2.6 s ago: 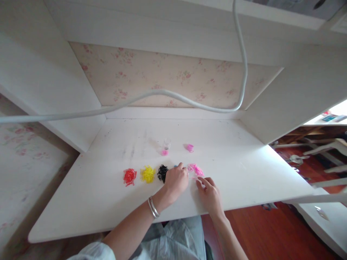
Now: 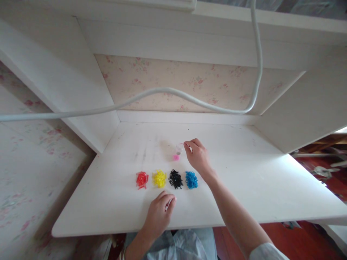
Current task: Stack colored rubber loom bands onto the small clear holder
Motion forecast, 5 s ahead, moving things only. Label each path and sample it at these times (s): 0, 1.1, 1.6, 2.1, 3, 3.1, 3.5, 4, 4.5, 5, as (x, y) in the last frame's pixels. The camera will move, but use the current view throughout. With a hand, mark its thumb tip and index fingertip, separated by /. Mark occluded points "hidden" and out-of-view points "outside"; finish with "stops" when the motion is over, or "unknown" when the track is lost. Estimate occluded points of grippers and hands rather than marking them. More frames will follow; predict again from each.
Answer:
pink loom band: hidden hidden hidden hidden (210, 175) (209, 173) (191, 151) (180, 145) hidden hidden
left hand: (174, 197)/(177, 202) (203, 183)/(201, 184) (202, 176)/(202, 178) (186, 160)/(186, 160) (177, 146)/(177, 147) (177, 147)/(177, 147) (173, 190)/(176, 191) (169, 197)/(174, 200) (178, 196)/(182, 199) (201, 175)/(201, 176)
right hand: (187, 145)/(183, 144) (213, 187)/(210, 185) (213, 185)/(210, 184) (209, 180)/(207, 176) (212, 178)/(209, 175) (212, 176)/(208, 173) (195, 154)/(191, 152) (184, 145)/(182, 144) (214, 172)/(211, 173) (214, 185)/(213, 178)

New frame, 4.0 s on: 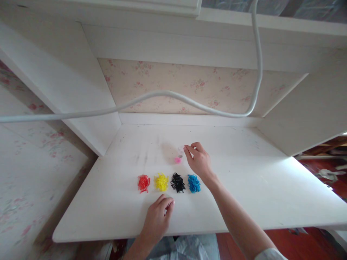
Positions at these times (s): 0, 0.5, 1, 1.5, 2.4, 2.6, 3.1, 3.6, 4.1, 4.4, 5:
pink loom band: hidden hidden hidden hidden (225, 188) (225, 188) (210, 174) (182, 146) hidden hidden hidden
left hand: (173, 202)/(177, 205) (182, 201)/(185, 204) (205, 179)/(204, 180) (205, 174)/(204, 177) (182, 149)/(183, 150) (182, 148)/(184, 150) (179, 174)/(181, 174) (172, 203)/(177, 203) (170, 203)/(175, 205) (172, 205)/(177, 205) (197, 201)/(200, 203)
right hand: (187, 149)/(184, 147) (218, 176)/(215, 177) (218, 189)/(216, 182) (222, 189)/(219, 185) (227, 191)/(224, 189) (226, 191)/(224, 190) (214, 177)/(209, 175) (185, 147)/(183, 147) (191, 147)/(189, 148) (210, 165)/(207, 164) (217, 188)/(215, 186)

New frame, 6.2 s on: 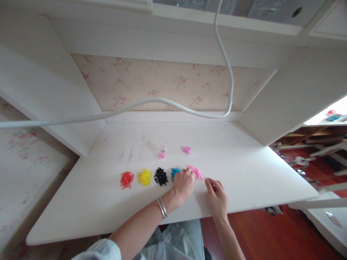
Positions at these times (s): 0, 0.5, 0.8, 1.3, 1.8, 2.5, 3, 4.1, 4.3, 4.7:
pink loom band: (205, 179) (201, 174) (204, 177) (203, 178) (202, 178) (201, 174) (186, 152) hidden hidden hidden
pink loom band: hidden hidden hidden hidden (191, 169) (188, 167) (180, 174) (159, 143) (163, 140) (164, 140)
left hand: (191, 177)/(194, 177) (190, 172)/(190, 173) (190, 170)/(191, 173) (190, 171)/(192, 170) (190, 169)/(192, 169) (187, 167)/(188, 168) (180, 172)/(181, 174) (156, 143)/(158, 142) (161, 141)/(164, 140) (163, 142)/(164, 138)
right hand: (208, 180)/(206, 180) (203, 175)/(201, 175) (206, 178)/(205, 178) (205, 179)/(204, 178) (205, 179)/(204, 179) (204, 175)/(202, 175) (189, 152)/(187, 153) (180, 162)/(178, 163) (191, 172)/(188, 171) (196, 174)/(194, 173)

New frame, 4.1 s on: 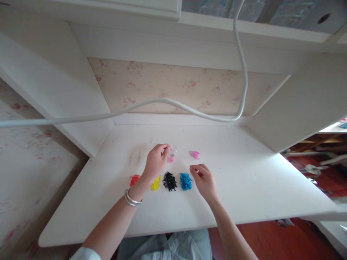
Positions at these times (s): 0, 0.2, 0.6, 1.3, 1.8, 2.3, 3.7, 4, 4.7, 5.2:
pink loom band: (171, 148) (174, 145) (175, 145) (176, 143) hidden hidden hidden hidden hidden hidden
pink loom band: hidden hidden hidden hidden (212, 183) (212, 186) (173, 146) hidden hidden hidden
left hand: (168, 148)/(170, 146) (172, 146)/(175, 145) (174, 147)/(175, 142) (176, 142)/(176, 141) (172, 145)/(173, 146) (164, 186)/(165, 187) (158, 199)/(161, 204) (160, 200)/(162, 204) (197, 190)/(195, 192) (197, 180)/(200, 180)
right hand: (192, 168)/(189, 169) (203, 179)/(200, 178) (209, 182)/(206, 179) (212, 185)/(209, 183) (214, 185)/(210, 183) (215, 189)/(211, 187) (177, 145)/(175, 146) (184, 149)/(182, 150) (214, 184)/(211, 182) (213, 185)/(211, 182)

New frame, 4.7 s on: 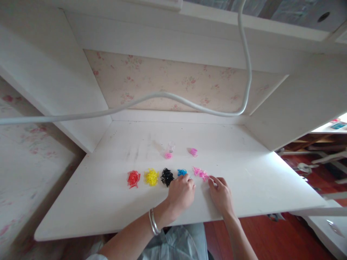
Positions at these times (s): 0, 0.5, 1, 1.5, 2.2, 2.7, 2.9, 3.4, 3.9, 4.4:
pink loom band: hidden hidden (211, 178) (212, 178) (212, 178) (212, 178) (214, 177) (185, 151) (173, 143) hidden
left hand: (195, 185)/(192, 188) (195, 176)/(197, 177) (194, 171)/(195, 171) (186, 159)/(187, 160) (169, 142)/(169, 141) (169, 144)/(171, 144) (165, 146)/(167, 144) (163, 197)/(166, 195) (163, 196)/(167, 194) (168, 197)/(173, 197)
right hand: (211, 180)/(208, 178) (210, 181)/(208, 179) (214, 180)/(211, 180) (216, 180)/(213, 181) (216, 181)/(213, 181) (216, 181)/(213, 181) (217, 180)/(215, 181) (189, 153)/(186, 152) (176, 144)/(174, 144) (207, 176)/(205, 177)

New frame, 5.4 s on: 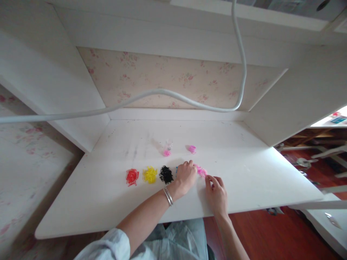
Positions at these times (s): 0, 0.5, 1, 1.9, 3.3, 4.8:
left hand: (192, 170)/(196, 171) (194, 167)/(195, 166) (169, 145)/(171, 144) (162, 139)/(166, 137) (151, 191)/(155, 190) (153, 192)/(157, 190)
right hand: (207, 178)/(205, 177) (213, 179)/(210, 177) (211, 178)/(209, 177) (209, 174)/(207, 173) (207, 160)/(206, 161) (197, 181)/(196, 180)

